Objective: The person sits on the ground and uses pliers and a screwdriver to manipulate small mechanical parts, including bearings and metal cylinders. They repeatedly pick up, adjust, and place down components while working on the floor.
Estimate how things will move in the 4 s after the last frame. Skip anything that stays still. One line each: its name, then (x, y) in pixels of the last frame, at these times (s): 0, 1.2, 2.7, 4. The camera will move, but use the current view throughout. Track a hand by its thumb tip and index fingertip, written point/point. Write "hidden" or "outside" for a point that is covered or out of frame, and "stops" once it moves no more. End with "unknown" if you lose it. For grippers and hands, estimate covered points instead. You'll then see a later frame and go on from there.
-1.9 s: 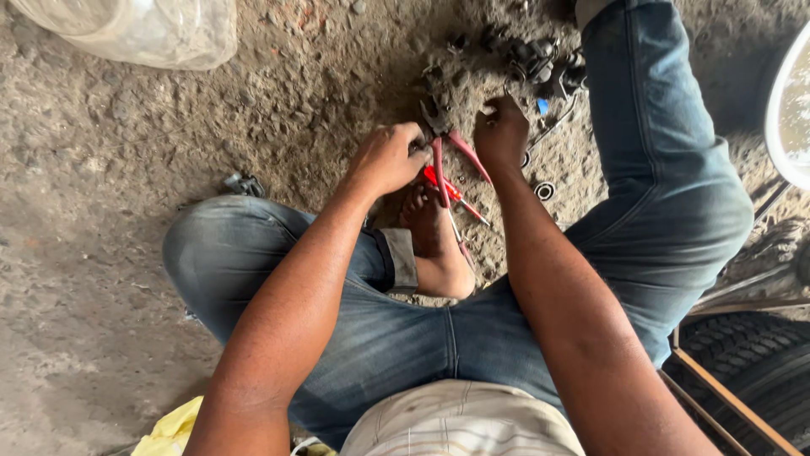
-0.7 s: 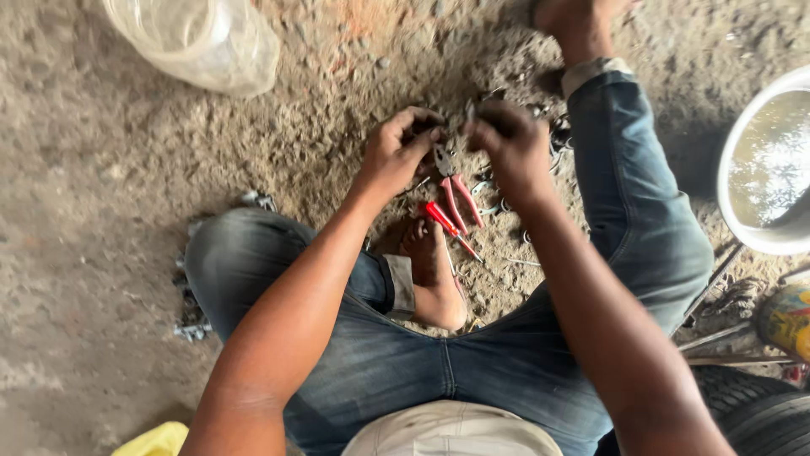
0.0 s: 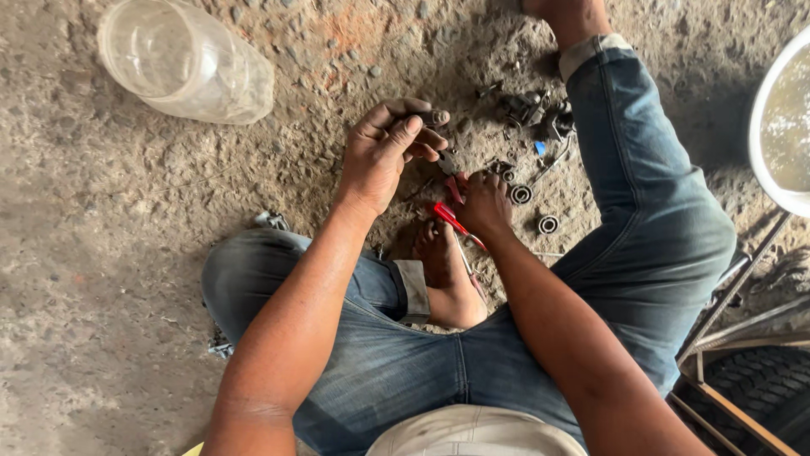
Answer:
red-handled pliers: (452, 181) (473, 151) (419, 222) (455, 177)
small brass tube fitting: (428, 122) (438, 107) (402, 136) (381, 88)
left hand: (416, 120)/(425, 109) (425, 122)/(432, 107) (386, 110)/(402, 145) (380, 101)/(371, 83)
right hand: (446, 188)/(473, 179) (465, 178)/(470, 167) (452, 213)/(456, 255) (461, 206)/(453, 189)

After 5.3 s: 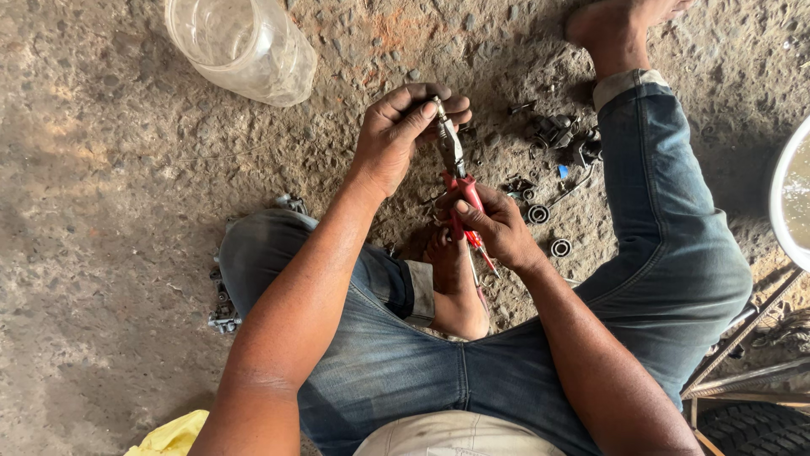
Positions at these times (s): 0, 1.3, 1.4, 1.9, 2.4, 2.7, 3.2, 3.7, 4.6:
red-handled pliers: (459, 180) (466, 193) (462, 204) (448, 211) (440, 212) (436, 216) (428, 216) (426, 218) hidden
small brass tube fitting: (438, 108) (465, 123) (466, 120) (443, 101) (420, 109) hidden hidden hidden (462, 111)
left hand: (434, 106)/(447, 96) (469, 134)/(472, 123) (470, 134)/(461, 124) (432, 101)/(440, 87) (409, 85)/(431, 94) (435, 138)/(433, 135) (430, 99)/(439, 100) (422, 123)/(435, 109) (490, 177)/(514, 169)
right hand: (461, 207)/(450, 200) (461, 212)/(463, 214) (455, 220)/(466, 220) (447, 227)/(457, 227) (443, 230)/(449, 226) (439, 228)/(451, 229) (436, 234)/(445, 230) stops

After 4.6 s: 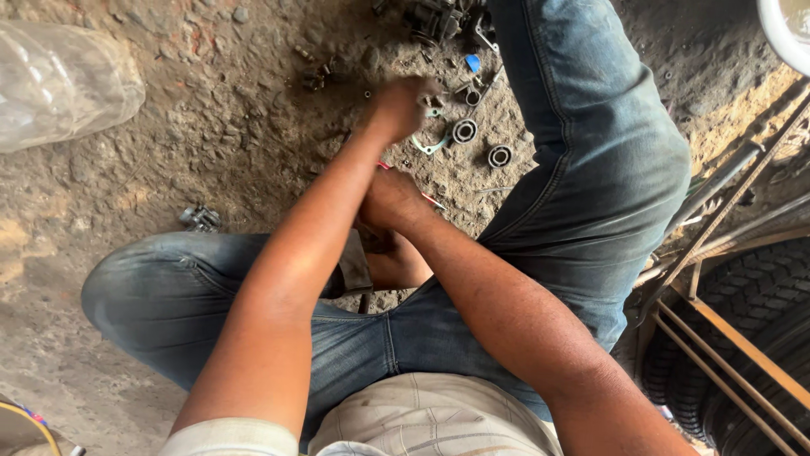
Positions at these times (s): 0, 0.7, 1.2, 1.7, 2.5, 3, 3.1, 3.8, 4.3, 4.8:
red-handled pliers: hidden hidden (344, 188) (346, 193) hidden hidden hidden hidden hidden (357, 168)
metal cylinder with needle: hidden (389, 4) (389, 4) (389, 4) (389, 4) (389, 4) (389, 4) (389, 4) (363, 4) (323, 3)
left hand: (409, 110)/(438, 89) (397, 109)/(429, 94) (381, 98)/(388, 99) (368, 86)/(380, 86) (435, 73)/(425, 109) (426, 74)/(421, 80) (424, 75)/(420, 78) (416, 92)/(412, 96) outside (315, 3)/outside
right hand: (358, 204)/(366, 188) (362, 203)/(368, 194) (363, 202)/(369, 196) (353, 200)/(371, 198) (354, 211)/(366, 202) (362, 212)/(370, 200) (363, 212)/(369, 198) (366, 214)/(368, 199) (356, 191)/(372, 184) (360, 188)/(360, 162)

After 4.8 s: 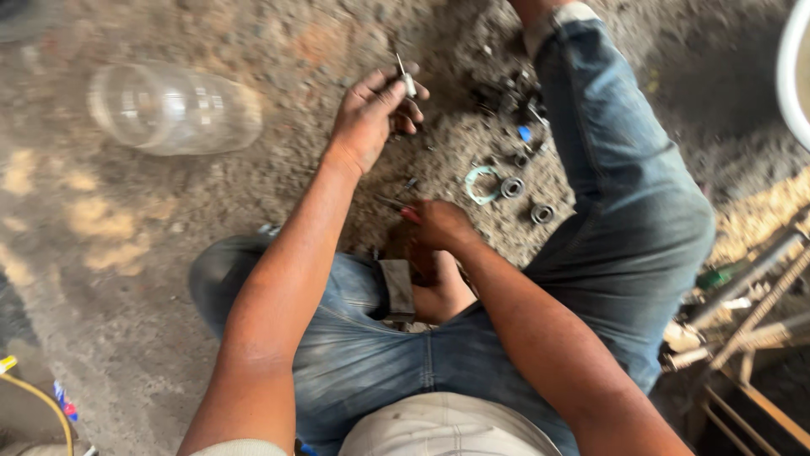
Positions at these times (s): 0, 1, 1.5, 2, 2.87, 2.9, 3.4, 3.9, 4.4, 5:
red-handled pliers: (409, 214) (405, 189) (407, 187) (410, 166) (387, 172) (387, 172) (382, 176) (369, 174) (366, 175) (374, 184)
metal cylinder with needle: (408, 84) (334, 108) (327, 101) (340, 117) (334, 114) (334, 114) (335, 117) (327, 107) (321, 110) (331, 121)
left hand: (400, 84)/(414, 69) (314, 97)/(319, 79) (339, 110)/(328, 81) (353, 121)/(341, 105) (330, 110)/(335, 106) (331, 110)/(335, 106) (332, 113)/(337, 111) (326, 103)/(341, 105) (318, 99)/(329, 104) (312, 113)/(332, 88)
right hand: (410, 230)/(411, 209) (404, 208)/(414, 204) (405, 208)/(418, 202) (403, 193)/(419, 187) (381, 196)/(392, 197) (381, 196)/(392, 197) (378, 194)/(380, 194) (365, 194)/(364, 194) (358, 197)/(369, 197) (369, 209)/(367, 209)

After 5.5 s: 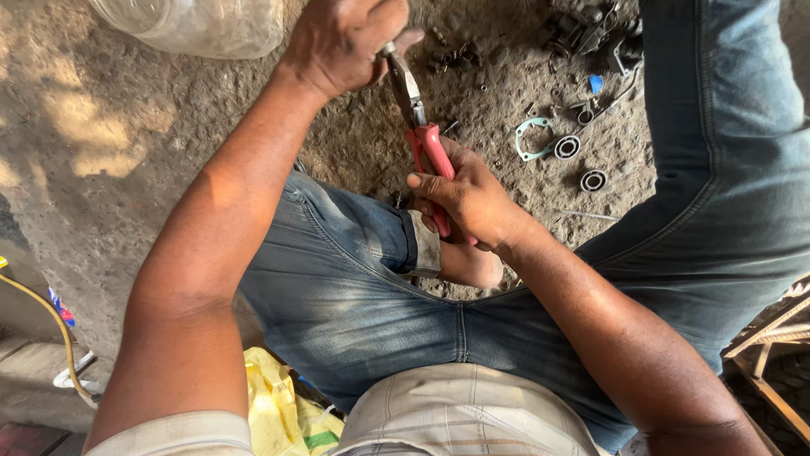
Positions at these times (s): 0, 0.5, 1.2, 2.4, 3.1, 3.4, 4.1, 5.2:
red-handled pliers: (423, 134) (498, 59) (467, 99) (458, 103) (565, 31) (586, 53) (495, 66) (507, 86)
metal cylinder with needle: (386, 48) outside (349, 42) (381, 45) (488, 48) (462, 61) (350, 94) (392, 132)
left hand: (409, 27)/(383, 36) outside (385, 33)/(379, 25) (370, 5)/(387, 36) (444, 82)/(433, 79) (475, 86)/(465, 68) (418, 87)/(409, 52) (443, 133)/(439, 110)
right hand: (409, 181)/(409, 161) (470, 145)/(463, 93) (457, 149)/(459, 125) (452, 153)/(462, 138) (528, 86)/(539, 66) (545, 88)/(552, 78) (478, 130)/(507, 81) (463, 125)/(483, 83)

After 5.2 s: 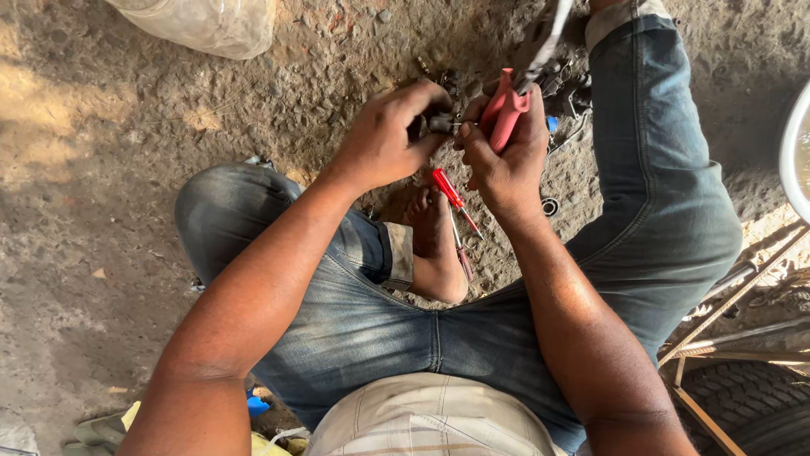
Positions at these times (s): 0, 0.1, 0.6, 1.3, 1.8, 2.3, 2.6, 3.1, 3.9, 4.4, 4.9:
red-handled pliers: (513, 96) (519, 92) (521, 93) (519, 91) (522, 92) (518, 95) (523, 95) (530, 91) (520, 90) stops
metal cylinder with needle: (440, 124) (442, 121) (459, 119) (469, 120) (485, 119) (490, 116) (510, 117) (521, 115) (531, 113) (522, 116) (532, 114)
left hand: (443, 134)/(443, 111) (443, 132)/(439, 114) (456, 135)/(447, 115) (454, 134)/(445, 122) (455, 142)/(448, 100) (450, 130)/(449, 116) (438, 126)/(452, 80) (407, 65)/(428, 87) (456, 122)/(454, 67) (446, 105)/(455, 75) (439, 87)/(457, 67)
right hand: (467, 128)/(491, 91) (472, 126)/(494, 94) (475, 123)/(498, 91) (476, 119)/(497, 95) (477, 121)/(499, 96) (474, 123)/(499, 97) (478, 124)/(504, 98) (483, 115)/(509, 91) (474, 117)/(502, 90) (473, 118)/(500, 99) (472, 120)/(498, 88)

